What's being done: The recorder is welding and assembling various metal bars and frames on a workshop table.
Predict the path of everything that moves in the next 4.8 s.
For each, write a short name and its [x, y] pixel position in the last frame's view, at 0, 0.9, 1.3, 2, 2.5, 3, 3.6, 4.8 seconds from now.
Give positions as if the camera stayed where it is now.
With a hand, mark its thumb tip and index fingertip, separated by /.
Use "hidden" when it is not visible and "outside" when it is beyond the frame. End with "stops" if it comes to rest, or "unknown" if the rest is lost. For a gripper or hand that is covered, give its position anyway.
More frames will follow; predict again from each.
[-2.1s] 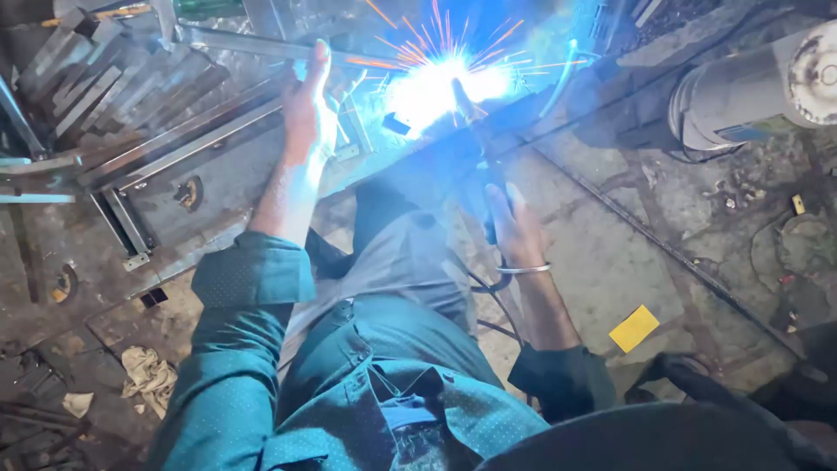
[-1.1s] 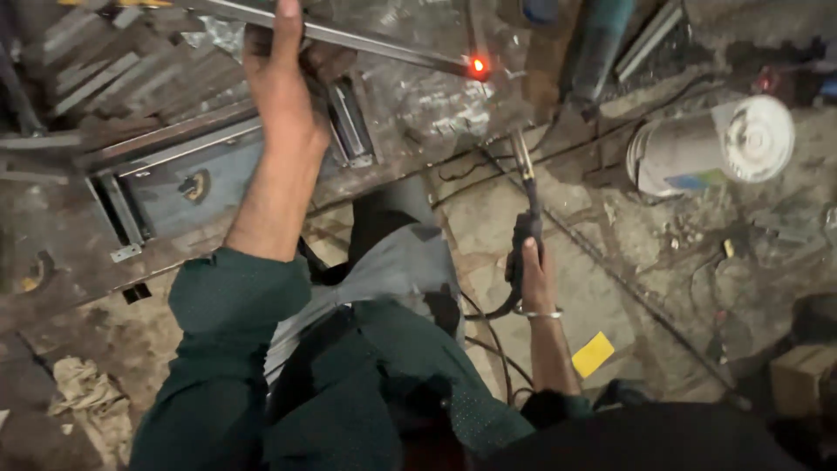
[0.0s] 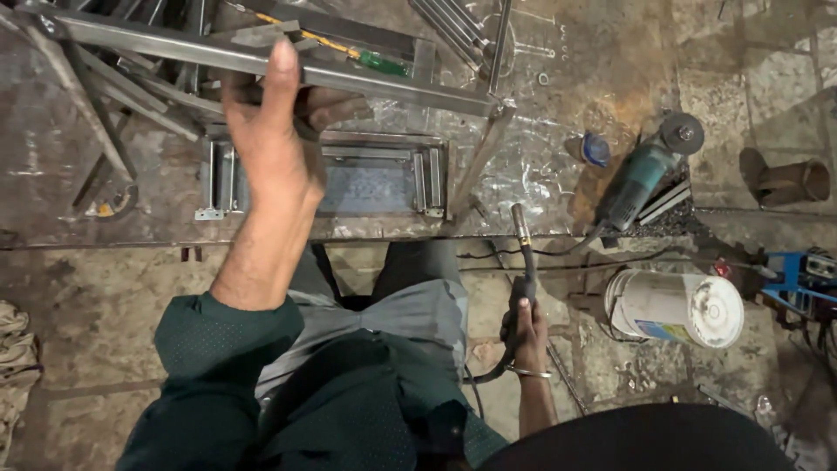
MIG welding torch: [527, 281] [523, 280] [539, 283] [540, 281] [541, 250] [537, 239] stops
U-shaped welded steel frame: [268, 63] [393, 101] [442, 116] [414, 128] [421, 136] [420, 138] stops
left hand: [280, 54]/[265, 30] [402, 92]/[385, 82] [452, 108]/[446, 98] [415, 122]/[399, 113] [418, 128]/[405, 116] [418, 130]/[406, 121] stops
right hand: [525, 300]/[515, 297] [521, 299]/[514, 299] [505, 280]/[497, 281] [532, 303]/[516, 305] [525, 279]/[512, 282] [521, 269]/[510, 273] [520, 271]/[508, 280] [517, 273]/[505, 281]

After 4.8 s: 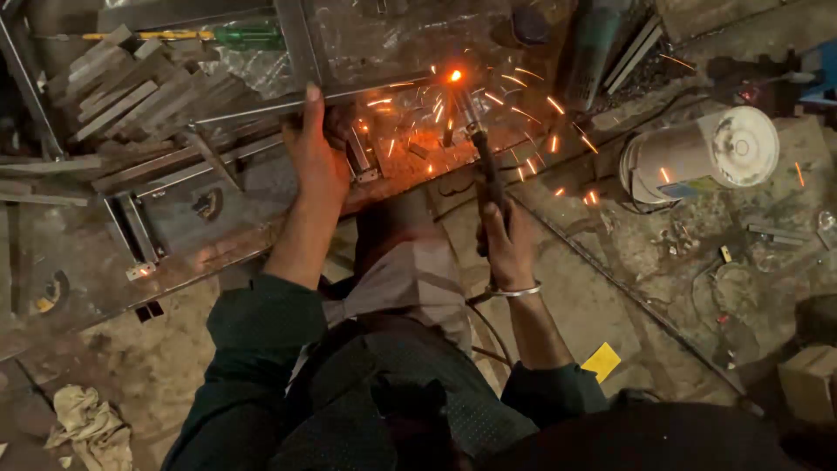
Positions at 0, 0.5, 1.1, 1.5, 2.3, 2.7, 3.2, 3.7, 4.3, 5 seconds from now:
MIG welding torch: [488, 170] [577, 204] [598, 178] [596, 162] [589, 167] [599, 167] [586, 168] [595, 163] stops
U-shaped welded steel frame: [320, 99] [316, 104] [330, 125] [343, 145] [336, 128] [341, 123] [356, 166] [350, 183] [347, 145] [59, 80]
left hand: [314, 93]/[302, 87] [307, 97]/[298, 91] [323, 124]/[311, 109] [337, 149]/[333, 140] [333, 129]/[346, 120] [333, 126]/[349, 113] [357, 172]/[365, 153] [329, 199]/[338, 183] [357, 146]/[357, 137] unknown
right hand: [488, 204]/[483, 213] [559, 231]/[546, 222] [600, 188]/[581, 204] [611, 153]/[592, 169] [574, 147]/[577, 160] [603, 175]/[609, 179] [568, 192]/[578, 186] [402, 195]/[388, 183] [376, 140]/[352, 140] [407, 210]/[397, 205]

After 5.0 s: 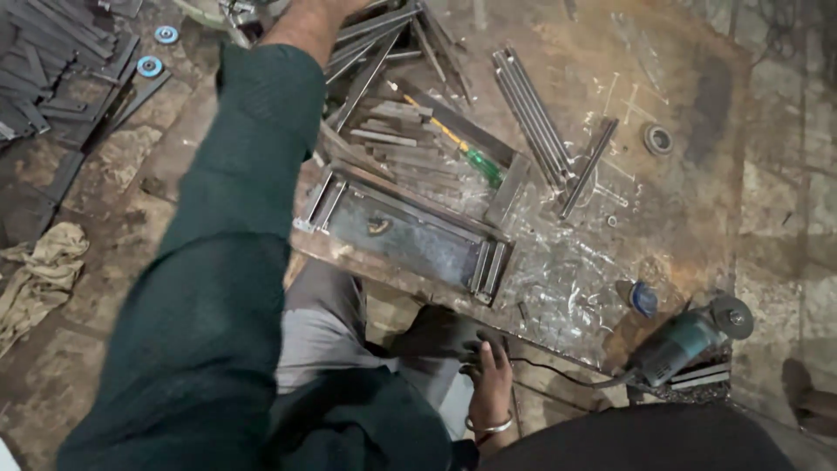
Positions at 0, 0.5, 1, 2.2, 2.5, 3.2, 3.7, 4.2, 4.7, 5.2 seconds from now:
U-shaped welded steel frame: [401, 105] outside hidden hidden hidden hidden hidden hidden hidden hidden
long square steel tube: hidden hidden hidden hidden [544, 132] [609, 287] [588, 282] stops
right hand: [486, 346]/[478, 335] [489, 357]/[483, 347] [489, 359]/[484, 348] [590, 221]/[611, 219] [557, 203]/[581, 196] [590, 355]/[581, 356] [543, 298]/[561, 300] [445, 213]/[458, 192] [448, 209]/[458, 188] [461, 210]/[477, 197]

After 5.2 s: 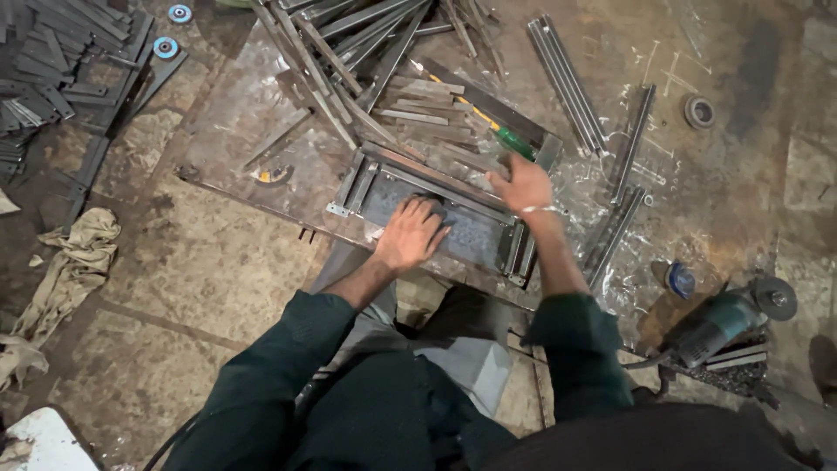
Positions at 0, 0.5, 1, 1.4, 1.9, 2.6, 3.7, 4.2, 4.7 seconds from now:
short steel bars: [473, 161] [509, 233] [501, 234] [481, 182] [483, 171] [493, 166] [483, 240] [461, 251] [469, 258]
left hand: [448, 232]/[440, 218] [458, 234]/[453, 206] [469, 248]/[475, 215] [443, 197]/[436, 168] [452, 248]/[450, 224] [449, 248]/[448, 225] [457, 232]/[456, 228] [449, 244]/[445, 236] [450, 255]/[451, 256]
right hand: [490, 176]/[506, 163] [543, 246]/[544, 241] [523, 250]/[530, 237] [509, 200]/[518, 193] [493, 181]/[515, 170] [509, 177]/[528, 175] [541, 270]/[547, 254] [506, 286]/[507, 269] [512, 280]/[515, 272]

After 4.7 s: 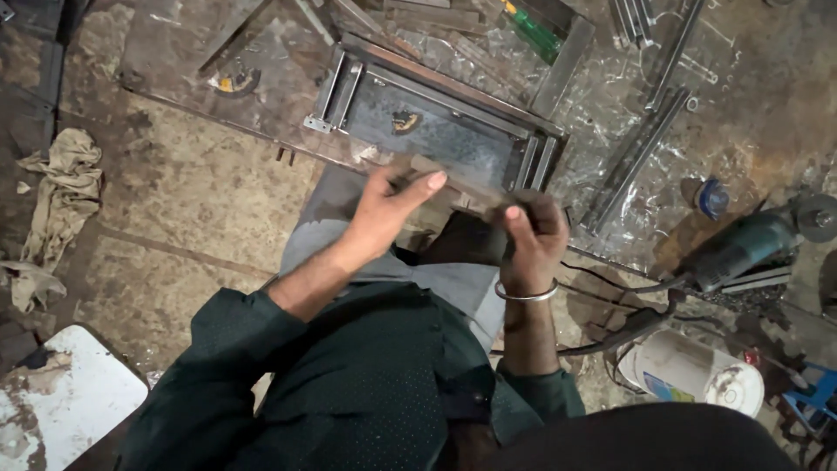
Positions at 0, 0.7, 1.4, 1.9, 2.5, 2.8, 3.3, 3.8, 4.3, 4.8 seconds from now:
short steel bars: [460, 184] [509, 180] [537, 149] [529, 155] [527, 172] [529, 174] stops
left hand: [436, 182]/[439, 182] [450, 224]/[461, 221] [497, 230]/[507, 224] [498, 240]/[487, 231] [497, 244]/[461, 219] [500, 248]/[461, 221] [495, 245]/[473, 226] [499, 249]/[473, 227] [494, 241]/[480, 222] [491, 239]/[470, 229]
right hand: [509, 209]/[514, 200] [555, 174]/[618, 121] [529, 183]/[559, 139] [528, 188]/[542, 146] [519, 192]/[533, 138] [523, 194]/[529, 138] [518, 196]/[540, 150] [538, 184]/[534, 151] [541, 187]/[534, 143] [533, 196]/[537, 150]

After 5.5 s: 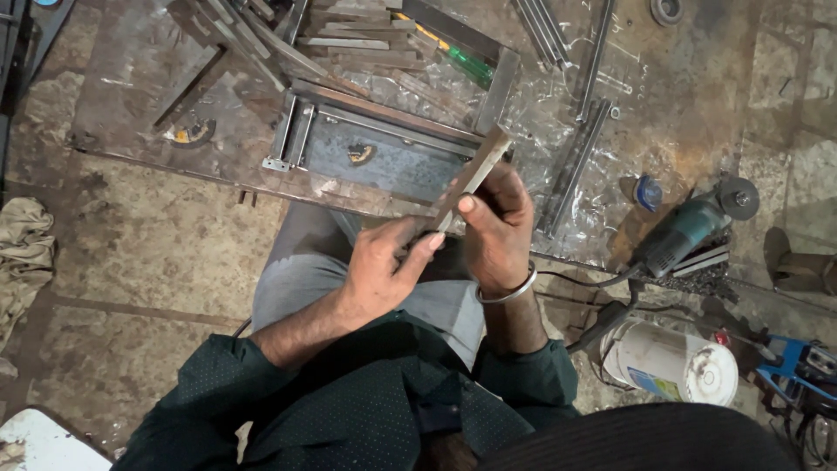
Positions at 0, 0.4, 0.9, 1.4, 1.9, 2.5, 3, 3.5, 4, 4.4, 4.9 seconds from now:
short steel bars: [469, 182] [438, 177] [267, 144] [273, 139] [271, 148] [257, 156] [266, 142] [272, 139] [271, 137] [268, 137] [277, 147]
left hand: [437, 239]/[440, 227] [421, 225]/[405, 204] [271, 183]/[256, 185] [271, 176]/[255, 183] [270, 179]/[254, 187] [263, 178]/[246, 183] [271, 183]/[250, 188] [276, 187]/[254, 193] [274, 184]/[260, 186] [274, 186]/[257, 184] [281, 192]/[260, 180]
right hand: [463, 202]/[477, 166] [436, 185]/[450, 166] [355, 389]/[347, 366] outside/[302, 441] outside/[338, 439] [313, 432]/[300, 399] [381, 287]/[375, 250] [403, 282]/[400, 246] [379, 277]/[378, 244] [371, 280]/[367, 247] [390, 226]/[396, 201]

